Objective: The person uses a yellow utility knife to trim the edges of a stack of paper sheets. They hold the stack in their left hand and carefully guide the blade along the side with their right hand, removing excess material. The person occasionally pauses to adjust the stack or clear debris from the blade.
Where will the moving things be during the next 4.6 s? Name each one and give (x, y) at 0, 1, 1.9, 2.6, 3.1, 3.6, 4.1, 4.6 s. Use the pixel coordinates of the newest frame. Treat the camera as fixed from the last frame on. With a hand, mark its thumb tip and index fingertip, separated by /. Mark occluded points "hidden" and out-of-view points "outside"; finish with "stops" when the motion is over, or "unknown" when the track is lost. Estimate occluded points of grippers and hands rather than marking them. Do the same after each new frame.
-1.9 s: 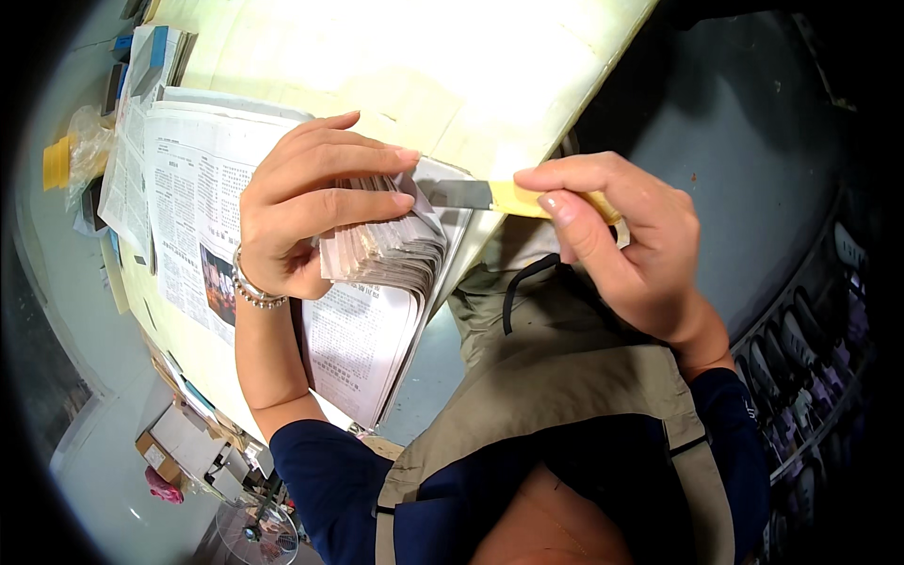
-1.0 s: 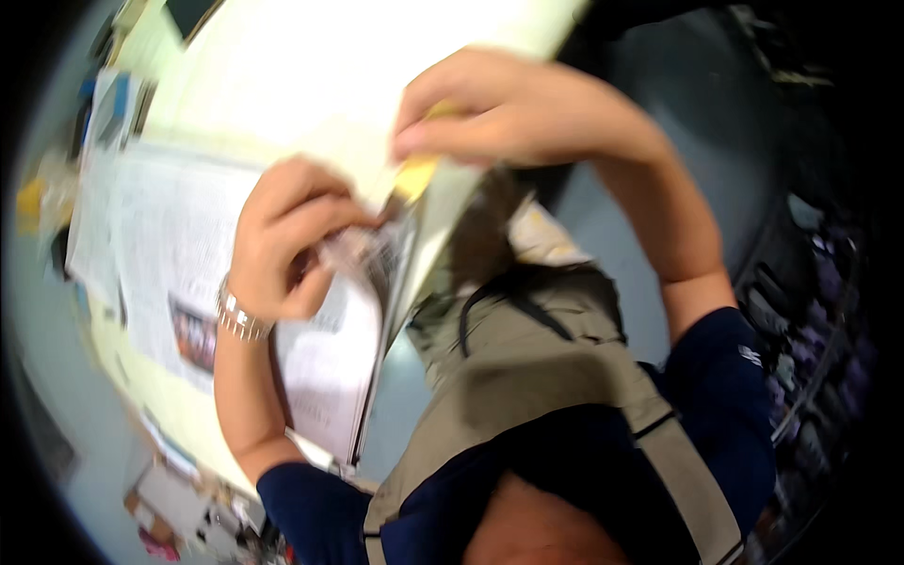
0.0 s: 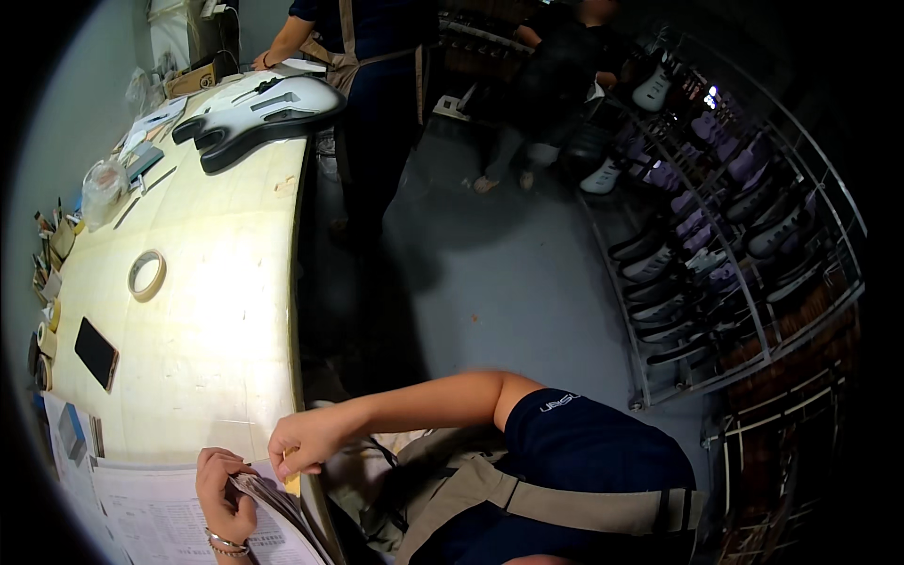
yellow utility knife: (292, 482) hidden outside (349, 433) (329, 435) stops
stack of newspaper sheets: (266, 534) (255, 530) (270, 563) (272, 544) (268, 544) (263, 538) (271, 548) (260, 536)
left hand: (246, 499)/(246, 478) (236, 482)/(230, 486) (229, 497)/(224, 499) (248, 502)/(244, 494) (251, 509)/(244, 503) (256, 507)/(242, 499) (245, 498)/(234, 503) (242, 494)/(235, 499)
right hand: (285, 477)/(292, 482) outside outside (357, 420)/(343, 425) (340, 422)/(325, 424) (335, 418)/(320, 420) (329, 421)/(314, 422) (328, 424)/(312, 424)

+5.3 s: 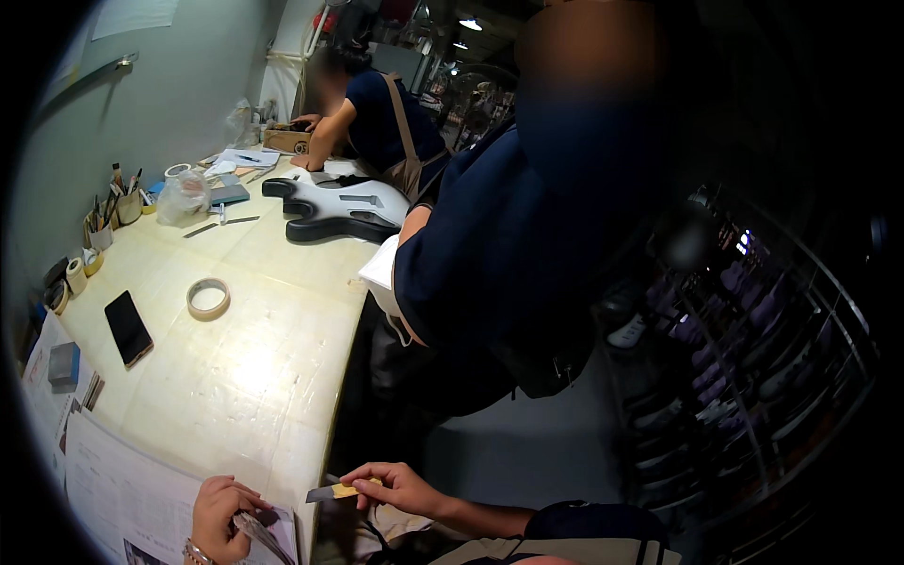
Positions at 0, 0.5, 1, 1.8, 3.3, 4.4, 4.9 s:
yellow utility knife: (343, 490) (342, 489) (413, 437) (326, 450) (294, 467) outside outside
stack of newspaper sheets: (257, 544) (258, 551) (256, 550) outside outside outside outside
left hand: (262, 522)/(256, 516) (248, 525)/(246, 515) (243, 524)/(245, 513) (248, 524)/(243, 520) (254, 537)/(254, 522) (235, 508)/(228, 506) (252, 510)/(242, 505)
right hand: (355, 482)/(339, 480) (353, 483)/(338, 479) (418, 416)/(411, 430) (341, 438)/(330, 437) (282, 457)/(286, 462) outside outside

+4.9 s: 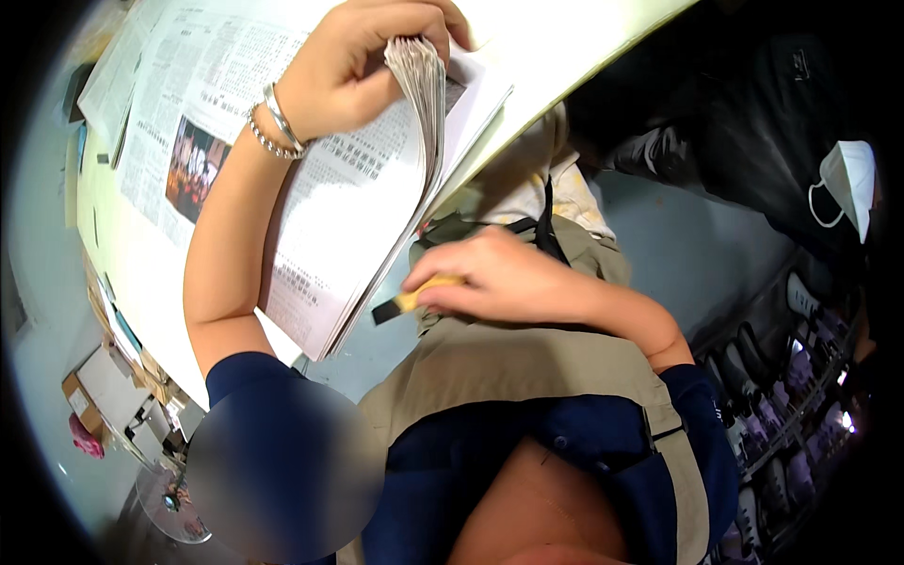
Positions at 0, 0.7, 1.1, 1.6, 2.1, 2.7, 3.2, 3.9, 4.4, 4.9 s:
yellow utility knife: (415, 297) (588, 99) (573, 104) (576, 102) (577, 103) (586, 84) (574, 61) (544, 52) (524, 60) (520, 94)
stack of newspaper sheets: (336, 191) (353, 182) (354, 173) (354, 172) (353, 174) (353, 169) (355, 165) (356, 163) (357, 164) (350, 181)
left hand: (432, 73)/(416, 61) (388, 102)/(407, 81) (412, 129)/(392, 92) (393, 122)/(397, 96) (381, 115)/(397, 96) (418, 158)/(388, 98) (431, 142)/(397, 95) (436, 145)/(408, 91) (432, 138)/(414, 90) (403, 116)/(417, 84)
right hand: (422, 296)/(409, 286) (620, 103)/(602, 90) (605, 108)/(589, 90) (606, 108)/(590, 89) (606, 106)/(590, 88) (618, 82)/(599, 70) (592, 39)/(575, 47) (548, 19)/(535, 39) (516, 37)/(511, 52) (518, 72)/(512, 86)

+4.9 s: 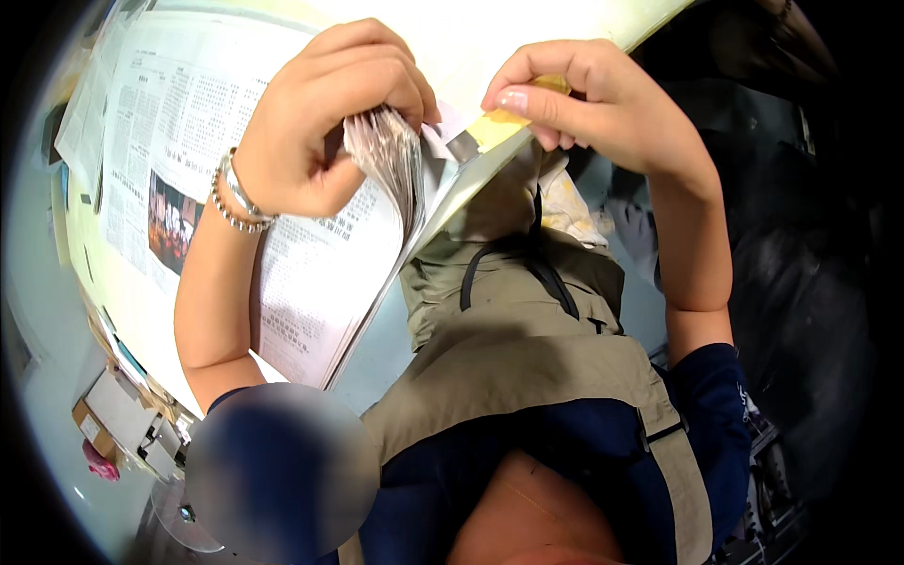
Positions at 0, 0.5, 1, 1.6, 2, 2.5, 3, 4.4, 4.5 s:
yellow utility knife: (500, 123) (382, 328) (464, 297) (568, 130) (551, 125) (549, 128) (561, 114) (498, 126) (479, 160)
stack of newspaper sheets: (322, 243) (296, 276) (315, 257) (319, 241) (320, 238) (317, 240) (322, 243) (314, 249) (312, 250)
left hand: (371, 167)/(383, 127) (331, 104)/(322, 81) (384, 120)/(386, 118) (351, 156)/(385, 110) (367, 150)/(367, 127) (366, 190)/(354, 140) (359, 176)/(350, 143) (380, 214)/(367, 131) (377, 160)/(377, 127)
right hand: (496, 101)/(492, 111) (381, 339)/(383, 327) (487, 292)/(468, 284) (604, 133)/(587, 119) (584, 125)/(568, 111) (584, 132)/(568, 118) (596, 116)/(581, 106) (502, 101)/(497, 115) (481, 144)/(479, 149)

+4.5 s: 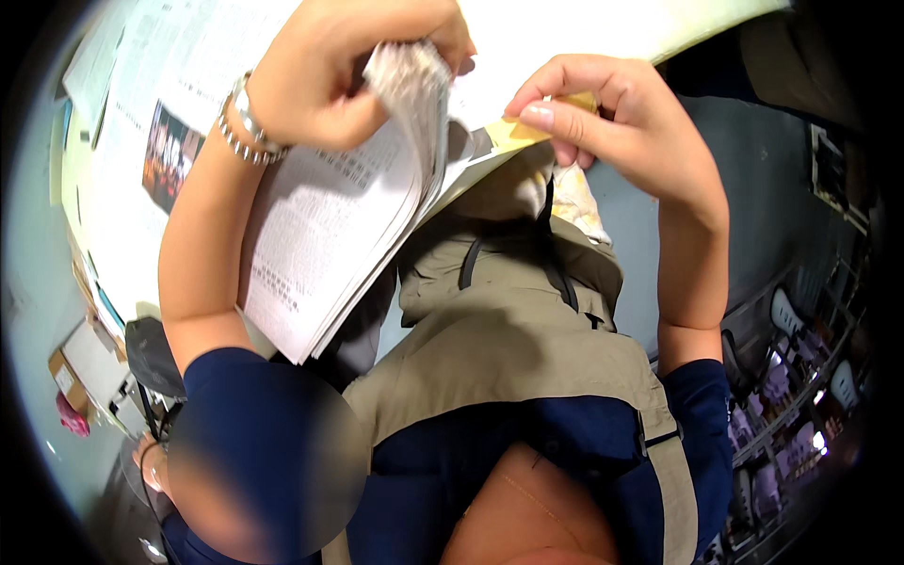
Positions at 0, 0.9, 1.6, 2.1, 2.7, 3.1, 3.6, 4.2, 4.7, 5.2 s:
yellow utility knife: (516, 131) (449, 292) (600, 120) (597, 123) (591, 131) (589, 130) (587, 130) (587, 130) (586, 132) (610, 101)
stack of newspaper sheets: (325, 198) (312, 216) (335, 185) (335, 184) (333, 182) (335, 180) (332, 191) (329, 193) (330, 190) (333, 186)
left hand: (414, 109)/(417, 77) (411, 60)/(414, 48) (406, 93)/(421, 79) (404, 122)/(395, 90) (413, 160)/(388, 93) (419, 182)/(388, 95) (425, 152)/(396, 94) (409, 127)/(386, 96) (404, 135)/(393, 93) (419, 174)/(391, 91)
right hand: (522, 113)/(516, 121) (472, 286)/(454, 279) (631, 130)/(624, 112) (632, 136)/(621, 112) (625, 141)/(615, 118) unknown

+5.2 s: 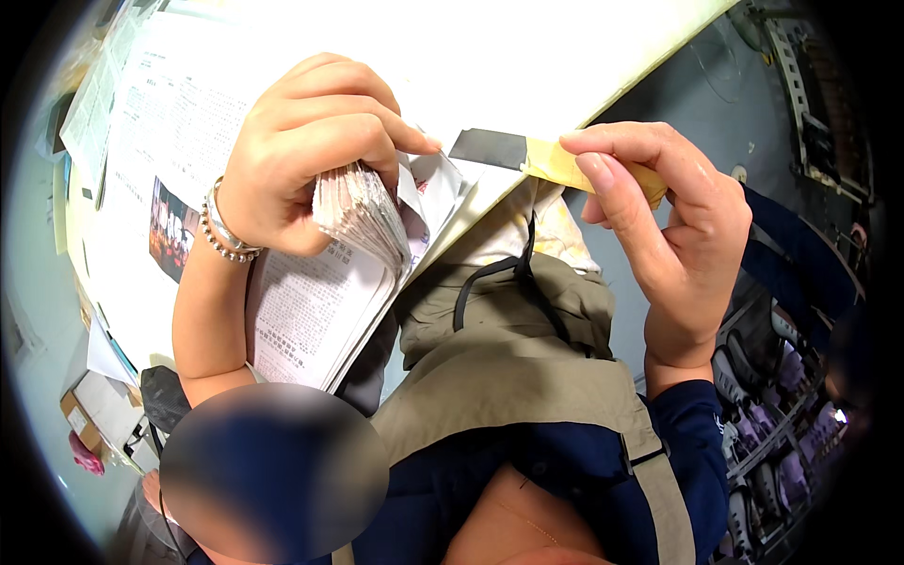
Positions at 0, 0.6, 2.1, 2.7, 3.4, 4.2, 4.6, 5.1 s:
yellow utility knife: (554, 160) (552, 129) (506, 131) (452, 237) (445, 310) (557, 60) stops
stack of newspaper sheets: (316, 268) (318, 267) (321, 262) (318, 289) (303, 285) (328, 262) (327, 261) (311, 278)
left hand: (384, 256)/(358, 174) (378, 215)/(369, 170) (368, 196)/(390, 161) (378, 168)/(380, 147) (339, 173)/(341, 155) (376, 168)/(384, 159) (367, 177)/(379, 161) (342, 185)/(394, 165)
right hand: (594, 157)/(577, 144) (566, 103)/(559, 109) (506, 106)/(501, 118) (454, 230)/(450, 231) (456, 319)/(438, 302) (516, 186)/(480, 161) (484, 217)/(461, 177) (426, 268)/(423, 205)

